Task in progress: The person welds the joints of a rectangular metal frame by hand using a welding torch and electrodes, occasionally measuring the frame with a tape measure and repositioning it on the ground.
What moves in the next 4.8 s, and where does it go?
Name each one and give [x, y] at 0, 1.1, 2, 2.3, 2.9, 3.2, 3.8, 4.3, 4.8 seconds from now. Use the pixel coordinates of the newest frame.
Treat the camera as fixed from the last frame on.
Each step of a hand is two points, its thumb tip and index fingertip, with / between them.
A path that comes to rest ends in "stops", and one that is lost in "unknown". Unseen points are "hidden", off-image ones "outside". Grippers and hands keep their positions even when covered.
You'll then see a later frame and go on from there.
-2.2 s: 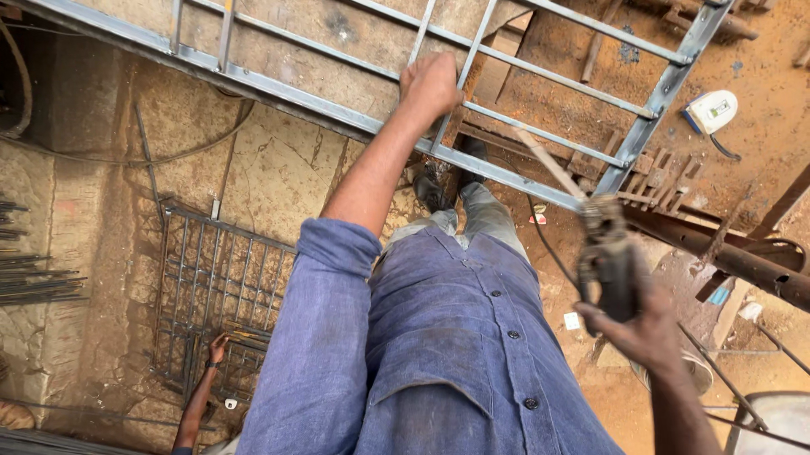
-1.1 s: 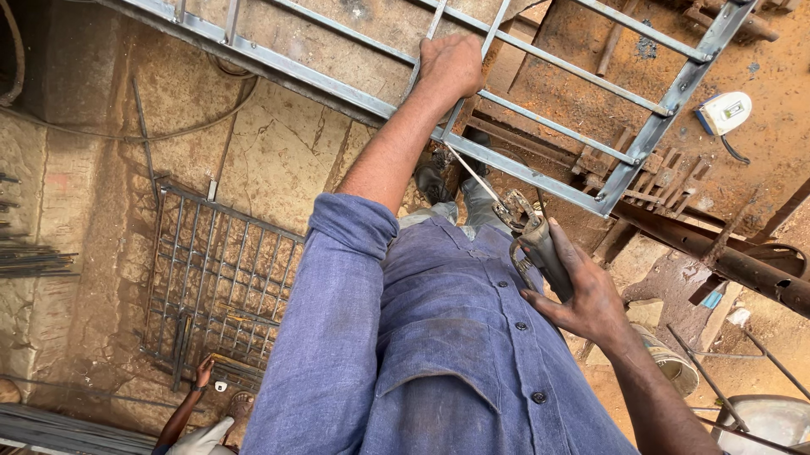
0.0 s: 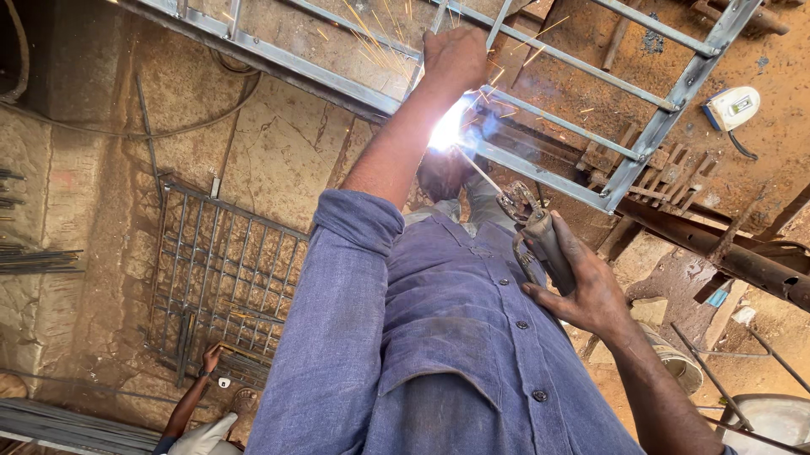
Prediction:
black welding electrode holder: [540, 240] [674, 293] [726, 346] [743, 352] [654, 186] [643, 120] [621, 105] [616, 109] [615, 109]
blue and white tape measure: [732, 107] [732, 107] [727, 62] [724, 97] [426, 79] [322, 99] [297, 81] [299, 85] [308, 83]
left hand: [475, 66]/[475, 51] [474, 76]/[468, 61] [702, 103]/[717, 95] [683, 118]/[722, 112] [422, 76]/[425, 32] [319, 88]/[329, 56] [304, 76]/[312, 45] [308, 80]/[320, 47] [317, 80]/[326, 46]
right hand: [524, 291]/[557, 213] [627, 313]/[713, 277] [686, 345]/[753, 334] [721, 358]/[779, 333] [625, 223]/[690, 181] [620, 166]/[674, 120] [614, 154]/[645, 103] [610, 155]/[638, 107] [605, 156]/[637, 108]

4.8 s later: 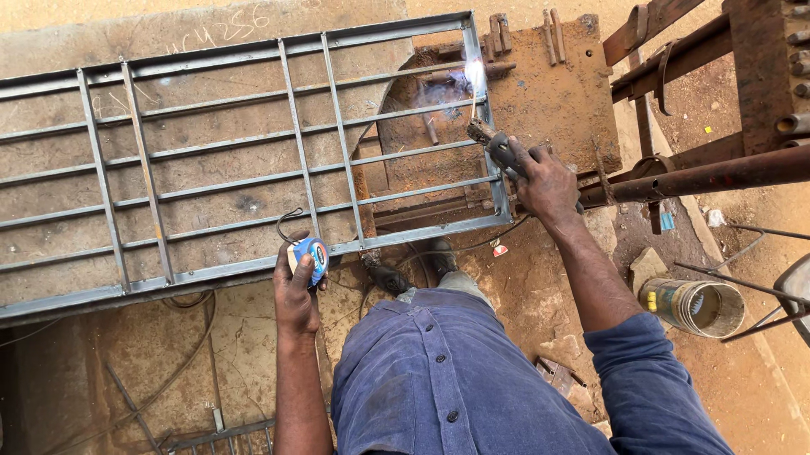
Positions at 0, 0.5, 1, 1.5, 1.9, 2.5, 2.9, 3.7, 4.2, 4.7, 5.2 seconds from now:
black welding electrode holder: [501, 152] [501, 154] [498, 156] [500, 154] [499, 153] [502, 148] [505, 185] stops
left hand: [311, 256]/[303, 235] [313, 254]/[306, 233] [316, 255]/[310, 233] [316, 256]/[310, 234] [314, 256]/[309, 234] [318, 257]/[313, 236] [329, 259]/[309, 238] stops
right hand: [522, 179]/[513, 143] [519, 182]/[512, 146] [515, 183]/[511, 144] [506, 180]/[510, 143] [511, 179]/[512, 142] [512, 178]/[515, 138] [513, 214]/[519, 175] [524, 220]/[524, 182] stops

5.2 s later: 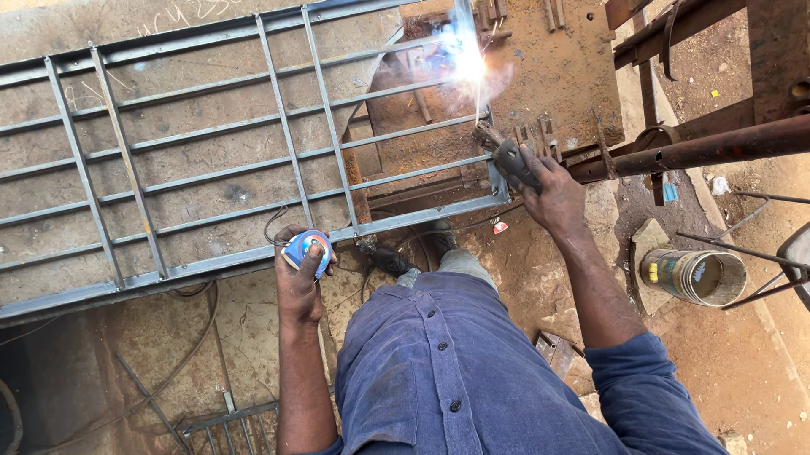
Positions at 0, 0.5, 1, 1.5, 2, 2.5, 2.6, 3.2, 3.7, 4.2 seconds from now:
black welding electrode holder: [509, 158] [505, 163] [503, 161] [506, 159] [512, 155] [524, 145] [527, 141] [578, 159] [511, 203] [501, 190]
blue and white tape measure: [308, 252] [309, 250] [310, 253] [312, 252] [340, 265] [364, 264] [366, 265] [324, 235] [264, 200] [258, 200]
left hand: [319, 247]/[303, 230] [320, 246]/[305, 230] [321, 248]/[304, 230] [323, 248]/[306, 230] [343, 249]/[336, 245] [367, 245]/[369, 242] [374, 245]/[378, 243] [345, 229]/[340, 226] [286, 205]/[284, 198] [283, 207]/[281, 199]
right hand: [524, 188]/[527, 151] [519, 193]/[520, 153] [522, 190]/[518, 151] [517, 189]/[522, 151] [521, 188]/[528, 145] [528, 174]/[542, 132] [530, 170]/[543, 129] [577, 172]/[581, 144] [474, 225]/[524, 209] [461, 215]/[527, 195]

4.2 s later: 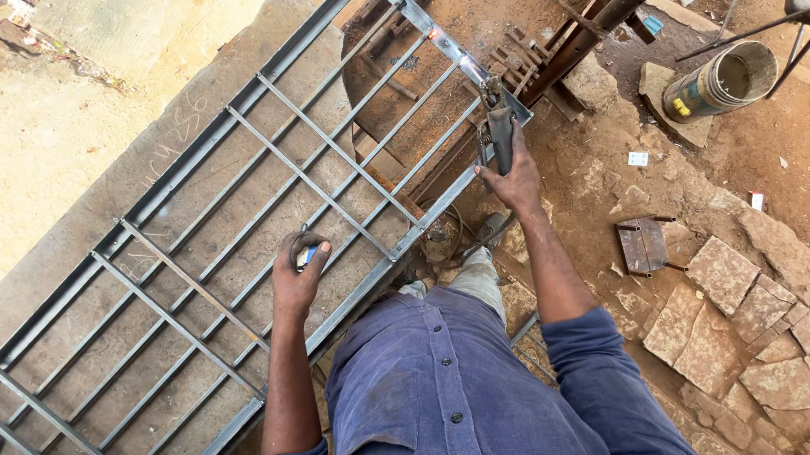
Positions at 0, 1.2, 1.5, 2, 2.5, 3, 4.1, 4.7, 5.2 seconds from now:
black welding electrode holder: [499, 130] [507, 127] [507, 125] [510, 123] [521, 122] [521, 122] [534, 110] [560, 129] [558, 119]
blue and white tape measure: [305, 255] [341, 229] [363, 223] [372, 219] [372, 218] [376, 215] hidden hidden hidden
left hand: [329, 248]/[322, 244] [363, 218]/[355, 216] [384, 213]/[376, 212] [395, 208]/[386, 207] [395, 207]/[388, 209] [398, 202]/[391, 203] [422, 168]/[402, 133] [418, 154]/[398, 133] [424, 149]/[399, 128]
right hand: [477, 173]/[523, 121] [527, 155]/[520, 112] [529, 158]/[523, 110] [529, 160]/[528, 107] [526, 165]/[537, 106] [523, 165]/[534, 104] [532, 145]/[541, 94] [574, 150]/[571, 113] [578, 142]/[571, 103]

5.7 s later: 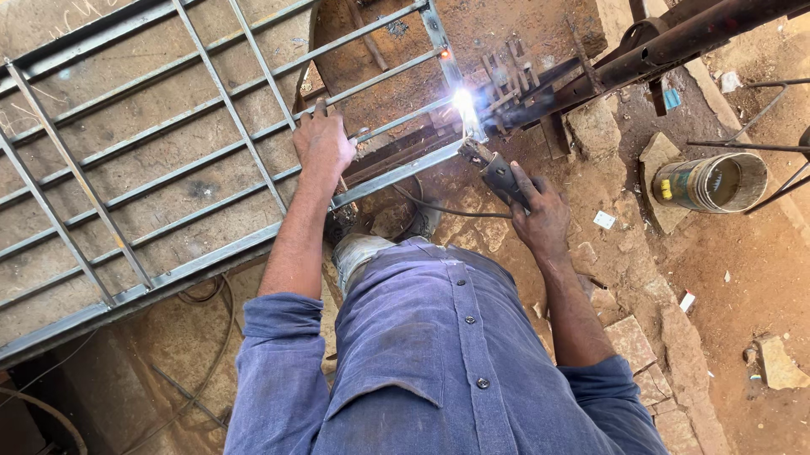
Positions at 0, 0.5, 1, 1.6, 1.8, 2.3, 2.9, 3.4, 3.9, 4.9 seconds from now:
black welding electrode holder: [497, 174] [498, 167] [497, 170] [495, 170] [496, 169] [497, 173] [497, 158] [391, 145] [219, 222] outside
blue and white tape measure: hidden hidden hidden hidden hidden hidden [283, 253] [194, 440] outside outside
left hand: [352, 151]/[334, 123] [354, 145]/[337, 119] [350, 148]/[335, 121] [347, 148]/[339, 119] [348, 152]/[339, 119] [354, 153]/[341, 124] [330, 229]/[319, 219] [230, 384]/[237, 381] [192, 445]/[198, 440] outside
right hand: [509, 203]/[513, 165] [505, 194]/[513, 156] [509, 198]/[513, 161] [504, 199]/[511, 160] [501, 197]/[512, 160] [506, 201]/[515, 161] [490, 180]/[498, 143] [377, 167]/[365, 133] [215, 230]/[207, 203] outside

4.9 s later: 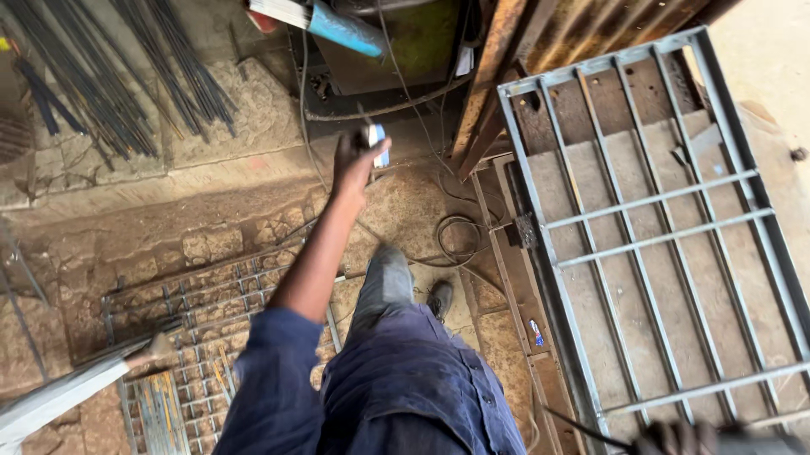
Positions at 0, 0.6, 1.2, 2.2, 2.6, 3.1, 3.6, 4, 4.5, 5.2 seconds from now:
black welding electrode holder: [721, 444] [533, 181] [533, 176] [596, 226] [768, 230] [740, 212] [658, 215] [655, 211] [652, 207] [634, 223]
blue and white tape measure: [377, 144] outside outside outside outside outside hidden hidden hidden hidden
small bunch of welding electrodes: hidden hidden hidden hidden [390, 160] [555, 147] [597, 178] stops
left hand: [388, 143]/[369, 130] [371, 11]/outside [314, 33]/[307, 21] unknown
right hand: [710, 426]/[692, 390] [557, 187]/[525, 172] [557, 180]/[524, 169] [618, 245]/[590, 215] outside/[774, 210] [727, 221]/[746, 190] [644, 250]/[677, 200] [640, 246]/[674, 194] [641, 238]/[662, 199] [637, 234]/[639, 210]

